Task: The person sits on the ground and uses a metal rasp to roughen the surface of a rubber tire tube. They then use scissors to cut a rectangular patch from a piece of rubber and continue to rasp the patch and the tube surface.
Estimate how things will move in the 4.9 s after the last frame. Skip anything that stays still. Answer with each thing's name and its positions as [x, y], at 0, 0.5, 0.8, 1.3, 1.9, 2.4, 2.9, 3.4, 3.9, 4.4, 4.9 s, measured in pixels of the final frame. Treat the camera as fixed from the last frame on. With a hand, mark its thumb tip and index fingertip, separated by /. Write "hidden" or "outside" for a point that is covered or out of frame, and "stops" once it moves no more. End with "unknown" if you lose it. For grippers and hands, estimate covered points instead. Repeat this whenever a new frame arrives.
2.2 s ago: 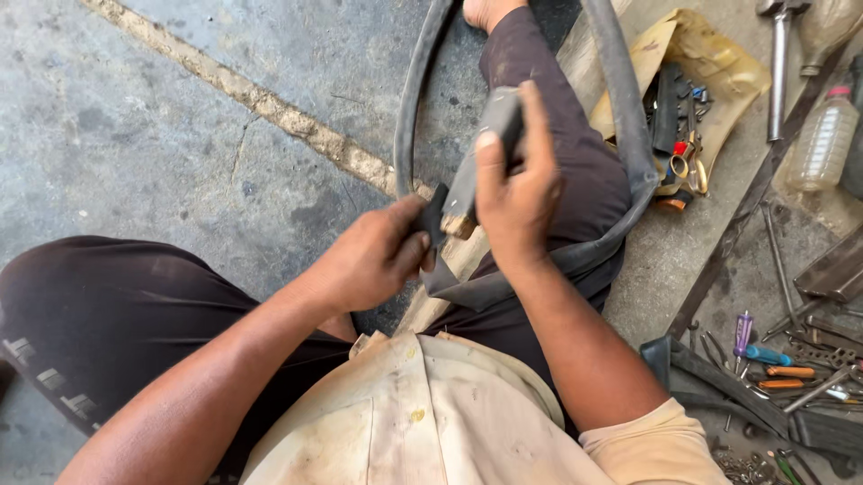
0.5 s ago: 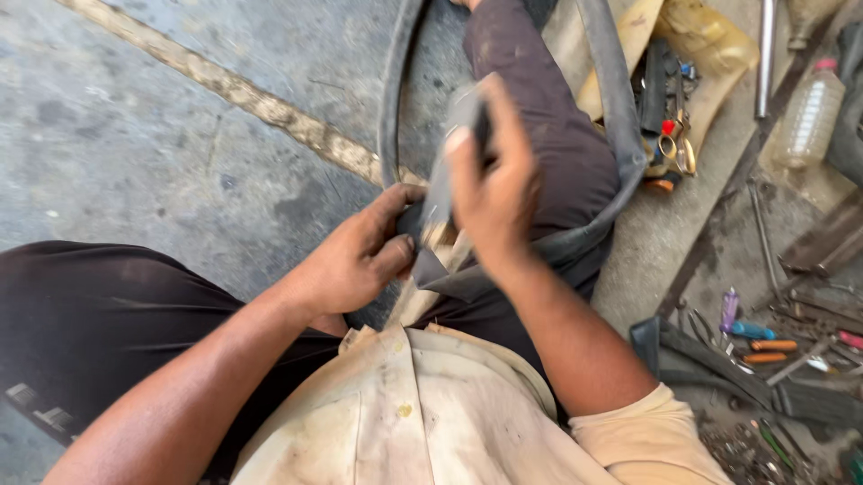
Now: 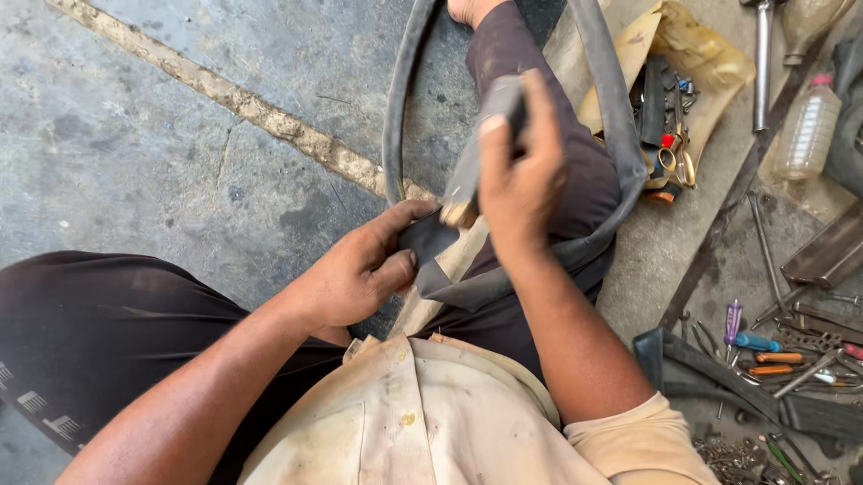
gray abrasive rasp block: [479, 151] [507, 151] [440, 199] [468, 164] [494, 171] [445, 240] [428, 271] [421, 276] [427, 241] [448, 188] [479, 165]
black rubber patch: [427, 237] [416, 213] [413, 216] [424, 221] [403, 204] [394, 186] [396, 198] [394, 207] [397, 219] [411, 219] [431, 244]
left hand: [406, 260]/[432, 207] [400, 242]/[418, 195] [412, 246]/[421, 229] [413, 249]/[433, 213] [394, 236]/[418, 197] [394, 219]/[405, 201] [391, 229]/[404, 211] [396, 236]/[411, 207] [398, 242]/[413, 201] [407, 248]/[423, 206] [408, 270]/[430, 222]
right hand: [487, 135]/[521, 86] [508, 142]/[548, 93] [461, 182]/[482, 126] [483, 157]/[508, 110] [503, 153]/[540, 101] [458, 197]/[488, 134] [447, 218]/[461, 166] [446, 218]/[459, 163] [447, 197]/[465, 140] [464, 159]/[488, 103] [471, 154]/[499, 100]

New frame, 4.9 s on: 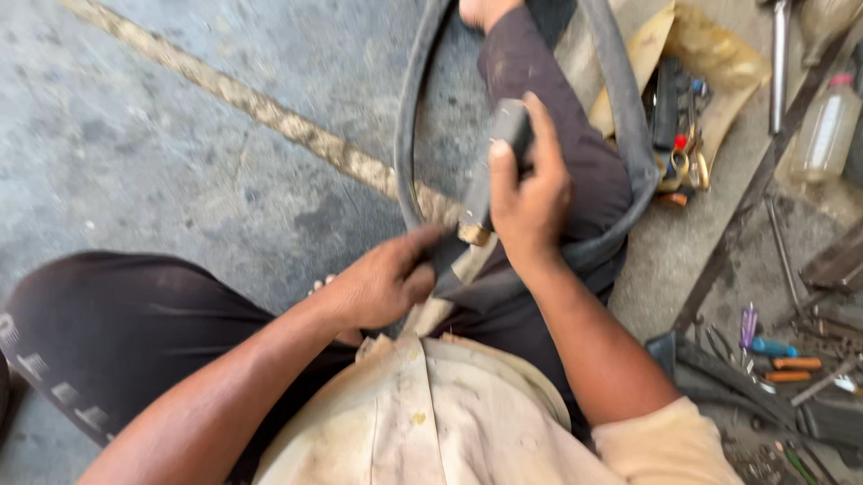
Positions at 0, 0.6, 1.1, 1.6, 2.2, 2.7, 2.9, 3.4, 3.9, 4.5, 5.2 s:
gray abrasive rasp block: [492, 170] [461, 233] [436, 272] [425, 285] [434, 227] [462, 191] [469, 232] [444, 277] [435, 277] [489, 174] [442, 288]
black rubber patch: [442, 248] [401, 208] [405, 215] [401, 218] [415, 225] [423, 227] [418, 223] [413, 228] [410, 226] [437, 231] [412, 221]
left hand: [418, 273]/[442, 225] [388, 201]/[395, 202] [399, 222]/[404, 214] [398, 229]/[405, 221] [412, 241]/[421, 230] [417, 249]/[429, 234] [410, 239]/[428, 215] [409, 246]/[428, 215] [414, 246]/[430, 213] [430, 251]/[446, 235] [417, 243]/[437, 221]
right hand: [484, 159]/[513, 106] [460, 224]/[483, 168] [448, 244]/[468, 185] [445, 227]/[469, 174] [442, 202]/[467, 149] [475, 184]/[501, 134] [482, 206]/[512, 152] [467, 220]/[494, 156] [456, 214]/[477, 155] [500, 169]/[527, 123] [457, 237]/[478, 174]

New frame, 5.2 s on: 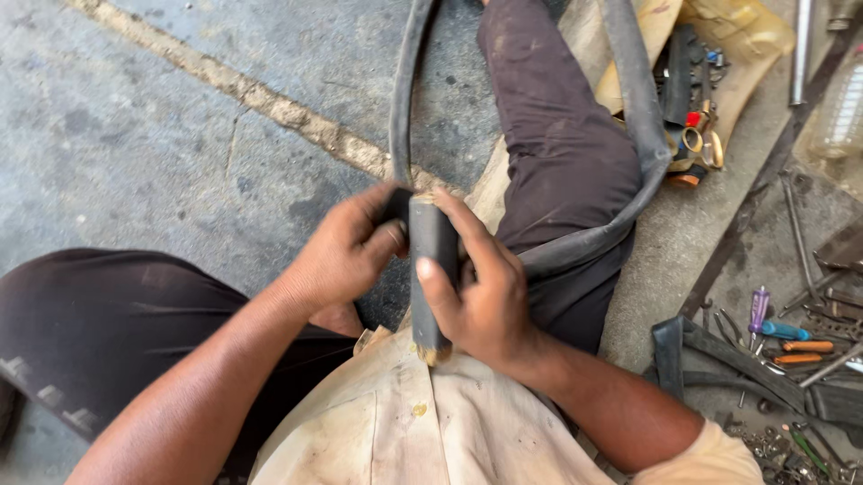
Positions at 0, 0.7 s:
gray abrasive rasp block: [430, 276] [497, 150]
black rubber patch: [399, 207] [426, 216]
left hand: [405, 231]/[425, 208] [416, 230]/[426, 225]
right hand: [443, 223]/[463, 156] [497, 145]/[533, 91]

